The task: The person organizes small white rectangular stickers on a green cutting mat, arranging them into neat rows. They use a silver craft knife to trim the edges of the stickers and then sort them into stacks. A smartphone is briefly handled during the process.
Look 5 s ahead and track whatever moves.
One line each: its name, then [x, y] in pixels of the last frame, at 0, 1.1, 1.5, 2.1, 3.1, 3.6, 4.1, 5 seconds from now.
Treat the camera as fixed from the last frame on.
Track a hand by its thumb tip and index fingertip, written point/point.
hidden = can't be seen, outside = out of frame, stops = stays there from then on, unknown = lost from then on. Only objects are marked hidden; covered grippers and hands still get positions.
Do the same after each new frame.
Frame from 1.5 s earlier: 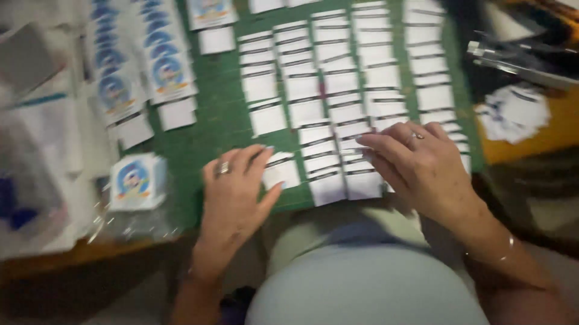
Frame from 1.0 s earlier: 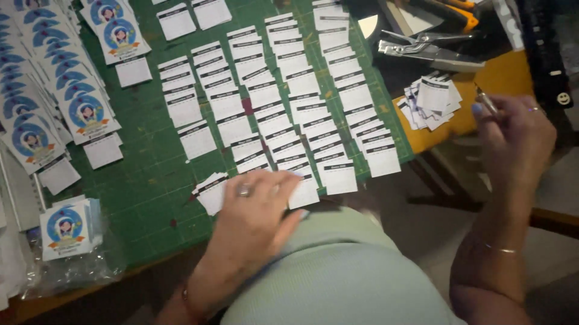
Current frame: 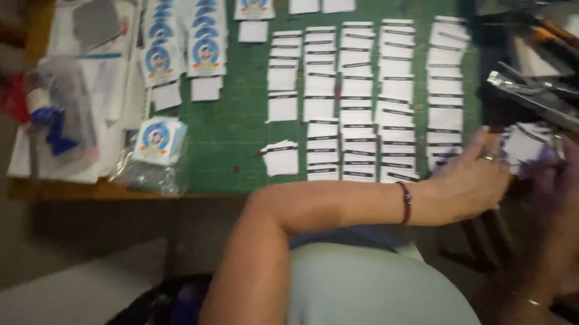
silver craft knife: [558, 147] outside outside outside stops
stack of small white calendar cards: [527, 147] [538, 160] [540, 163] [536, 192] outside [564, 153] [555, 152] [524, 177]
left hand: [495, 182]/[498, 170] [515, 206]/[547, 140] [520, 204]/[551, 139] [511, 198]/[538, 172] [521, 203]/outside [524, 152]/[556, 136] [519, 150]/[550, 134] [512, 188]/[526, 159]
right hand: [549, 168]/[553, 140] outside outside [574, 209]/[506, 191] [556, 202]/[549, 183] [552, 160]/[549, 159] [540, 165]/[572, 147] [519, 200]/[552, 165]

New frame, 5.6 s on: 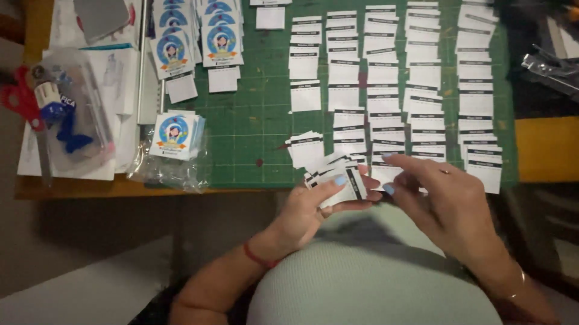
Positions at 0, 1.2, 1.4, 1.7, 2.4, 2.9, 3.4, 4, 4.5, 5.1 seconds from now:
stack of small white calendar cards: [337, 181] [318, 178] [318, 176] [311, 175] [317, 177] [315, 177] [317, 176] [322, 178] [328, 177] [327, 181]
fanned bunch of white calendar cards: hidden [353, 171] [387, 156] [350, 187] [345, 195] [348, 183] [368, 184] [348, 195] [350, 194] [373, 177]
left hand: [343, 179]/[365, 171] [323, 183]/[338, 169] [319, 181]/[334, 173] [325, 183]/[330, 173] [338, 190]/[341, 183] [322, 175]/[337, 179] [334, 179]/[340, 172] [347, 189]/[342, 173] [346, 184]/[348, 182] [333, 179]/[345, 173]
right hand: [395, 188]/[390, 162] [355, 177]/[362, 164] [391, 160]/[386, 151] [370, 185]/[362, 171] [352, 186]/[344, 171] [363, 178]/[357, 164] [388, 176]/[384, 171] [364, 187]/[362, 183] [362, 184]/[365, 180] [383, 172]/[384, 163]

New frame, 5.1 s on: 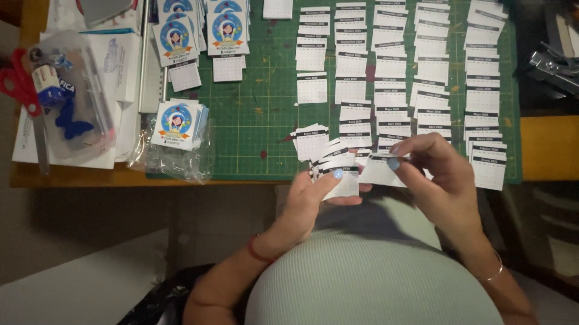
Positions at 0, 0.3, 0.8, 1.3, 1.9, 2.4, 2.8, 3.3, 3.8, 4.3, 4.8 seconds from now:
stack of small white calendar cards: [336, 172] [329, 166] [326, 169] [319, 163] [324, 164] [325, 167] [325, 165] [324, 163] [324, 163] [335, 167] [331, 165]
fanned bunch of white calendar cards: [384, 170] [366, 178] [370, 174] [376, 171] [372, 167] [373, 172] [383, 166] [385, 162] [396, 160] [407, 156] [388, 166]
left hand: [342, 171]/[354, 165] [346, 176]/[343, 162] [347, 172]/[345, 159] [345, 173]/[334, 148] [349, 175]/[341, 150] [351, 181]/[343, 156] [347, 174]/[340, 152] [348, 174]/[335, 145] [348, 171]/[338, 145] [350, 173]/[355, 154] [360, 182]/[353, 158]
right hand: [393, 165]/[396, 156] [374, 177]/[375, 165] [376, 171]/[376, 165] [387, 171]/[386, 152] [386, 169]/[385, 136] [369, 177]/[376, 133] [377, 168]/[381, 158] [372, 169]/[377, 145] [387, 166]/[390, 147] [400, 157]/[406, 150] [375, 181]/[380, 163]

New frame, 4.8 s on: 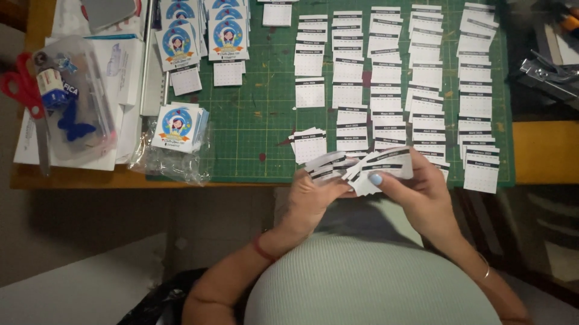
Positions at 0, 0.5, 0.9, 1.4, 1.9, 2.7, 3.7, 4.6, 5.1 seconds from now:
stack of small white calendar cards: [328, 168] [340, 168] [335, 166] [339, 164] [339, 170] [362, 174] [219, 152] [234, 144] [223, 147]
fanned bunch of white calendar cards: [384, 169] [411, 160] [391, 172] [387, 171] [401, 166] [557, 127] hidden hidden hidden
left hand: [357, 185]/[350, 161] [350, 175]/[360, 163] [366, 186]/[356, 160] [365, 180]/[358, 154] [357, 176]/[358, 161] [368, 176]/[385, 180] [214, 158]/[222, 139] [229, 161]/[241, 142] [225, 161]/[228, 161]
right hand: [371, 183]/[376, 166] [400, 164]/[406, 152] [378, 182]/[387, 164] [376, 182]/[378, 168] [395, 168]/[395, 158] outside [232, 131]/[231, 121] [249, 130]/[249, 125] [251, 140]/[213, 123]

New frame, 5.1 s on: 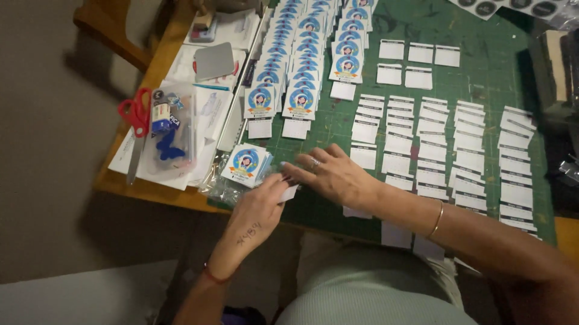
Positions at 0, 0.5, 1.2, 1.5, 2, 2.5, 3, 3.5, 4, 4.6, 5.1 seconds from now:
stack of small white calendar cards: [286, 186] [289, 188] [255, 172] [263, 169] [270, 170] [269, 169] [275, 169] [270, 170] [271, 170] [272, 173] [240, 171]
small bunch of white calendar cards: hidden hidden hidden hidden [296, 155] [292, 168] [308, 156] [293, 168] [298, 161] [286, 170] [298, 157]
left hand: [285, 198]/[286, 199] [284, 196]/[288, 196] [261, 172]/[266, 162] [269, 169]/[269, 158] [277, 167]/[279, 157] [291, 171]/[281, 156] [279, 170]/[274, 155] [287, 175]/[282, 160] [288, 177]/[283, 157] [299, 181]/[293, 161] [258, 172]/[257, 153]
right hand: [312, 184]/[285, 164] [302, 181]/[304, 174] [298, 166]/[297, 167] [304, 134]/[299, 138] [306, 150]/[305, 140] [305, 159]/[300, 151] [326, 146]/[322, 146] [308, 159]/[305, 157] [320, 151]/[315, 150] [300, 160]/[297, 155] [312, 151]/[307, 139]

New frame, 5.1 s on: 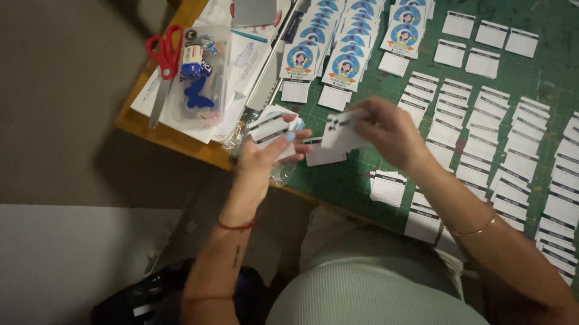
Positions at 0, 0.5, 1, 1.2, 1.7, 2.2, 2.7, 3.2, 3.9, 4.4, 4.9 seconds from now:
stack of small white calendar cards: [273, 135] [287, 141] [303, 141] [299, 136] [293, 135] [286, 133] [287, 134] [284, 135] [289, 145] [303, 139] [304, 140]
small bunch of white calendar cards: [346, 130] [323, 152] [327, 156] [328, 157] [328, 157] [328, 157] [328, 157] [328, 157] [328, 157] [328, 157] hidden
left hand: [293, 139]/[293, 119] [297, 146]/[307, 123] [326, 151]/[323, 132] [320, 145]/[317, 131] [310, 143]/[308, 123] [293, 137]/[291, 122] [303, 140]/[301, 121] [290, 140]/[291, 116] [300, 148]/[300, 128] [324, 147]/[320, 125] [321, 147]/[317, 128]
right hand: [353, 127]/[348, 112] [329, 146]/[331, 132] [324, 141]/[331, 130] [334, 137]/[332, 126] [349, 137]/[334, 117] [344, 144]/[333, 132] [334, 132]/[329, 123] [342, 139]/[341, 132] [335, 177]/[323, 130] [327, 147]/[334, 130] [338, 143]/[339, 133]

